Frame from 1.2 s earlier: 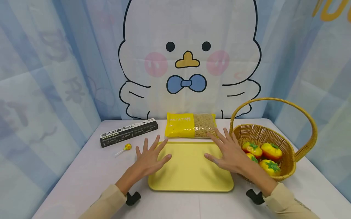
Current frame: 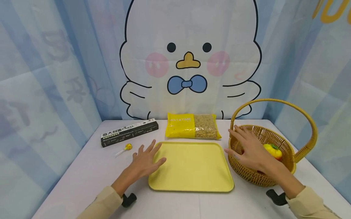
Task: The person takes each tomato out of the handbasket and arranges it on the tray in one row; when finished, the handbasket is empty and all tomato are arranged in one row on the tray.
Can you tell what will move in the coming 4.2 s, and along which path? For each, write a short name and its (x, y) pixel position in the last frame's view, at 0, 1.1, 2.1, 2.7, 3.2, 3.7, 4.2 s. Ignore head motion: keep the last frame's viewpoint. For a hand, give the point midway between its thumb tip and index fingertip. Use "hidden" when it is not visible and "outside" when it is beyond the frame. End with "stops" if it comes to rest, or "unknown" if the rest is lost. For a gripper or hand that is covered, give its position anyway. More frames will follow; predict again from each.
left hand: (164, 150) (160, 153) (159, 156) stops
right hand: (227, 140) (242, 143) (244, 145) (243, 145) (242, 145) (242, 142) (241, 139)

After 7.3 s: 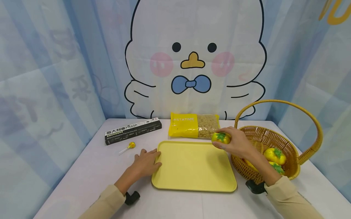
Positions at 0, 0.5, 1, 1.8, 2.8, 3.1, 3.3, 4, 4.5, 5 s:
yellow-red tomato with green stem: (221, 139) (213, 141) (204, 142) (190, 144) (180, 145) (177, 144) (175, 145) (169, 143) (166, 142) (165, 142)
right hand: (215, 138) (207, 139) (198, 140) (186, 142) (176, 144) (173, 143) (171, 143) (166, 142) (163, 141) (161, 140)

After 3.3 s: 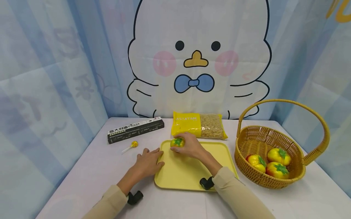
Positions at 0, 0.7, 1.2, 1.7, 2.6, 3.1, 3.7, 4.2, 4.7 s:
yellow-red tomato with green stem: (178, 144) (172, 143) (169, 141) stops
right hand: (174, 142) (168, 142) (166, 140) (164, 139) (163, 139) (167, 137) (179, 136) (196, 135) (215, 137)

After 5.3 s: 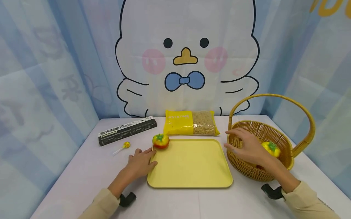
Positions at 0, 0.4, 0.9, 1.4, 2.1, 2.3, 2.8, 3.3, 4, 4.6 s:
yellow-red tomato with green stem: (247, 158) (247, 158) (247, 158) (247, 158) (247, 157) (246, 156) (246, 155) (246, 150) (243, 144) (236, 140)
right hand: (225, 139) (231, 144) (238, 150) (241, 154) (244, 156) (244, 156) (241, 155) (240, 149) (236, 142) (230, 138)

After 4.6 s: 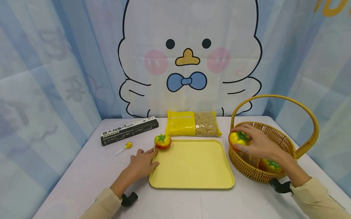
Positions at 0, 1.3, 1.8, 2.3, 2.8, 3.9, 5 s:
yellow-red tomato with green stem: (239, 141) (212, 142) (204, 142) (198, 143) (194, 143) (183, 143) (180, 142)
right hand: (232, 139) (207, 140) (200, 140) (194, 140) (190, 141) (179, 139) (175, 138)

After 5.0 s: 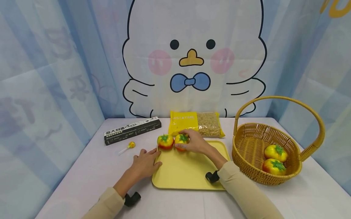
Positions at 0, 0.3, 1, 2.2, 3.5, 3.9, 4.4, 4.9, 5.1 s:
right hand: (178, 139) (179, 139) (181, 139) (205, 140) (243, 149) (256, 154) (262, 160) (264, 164) (265, 164)

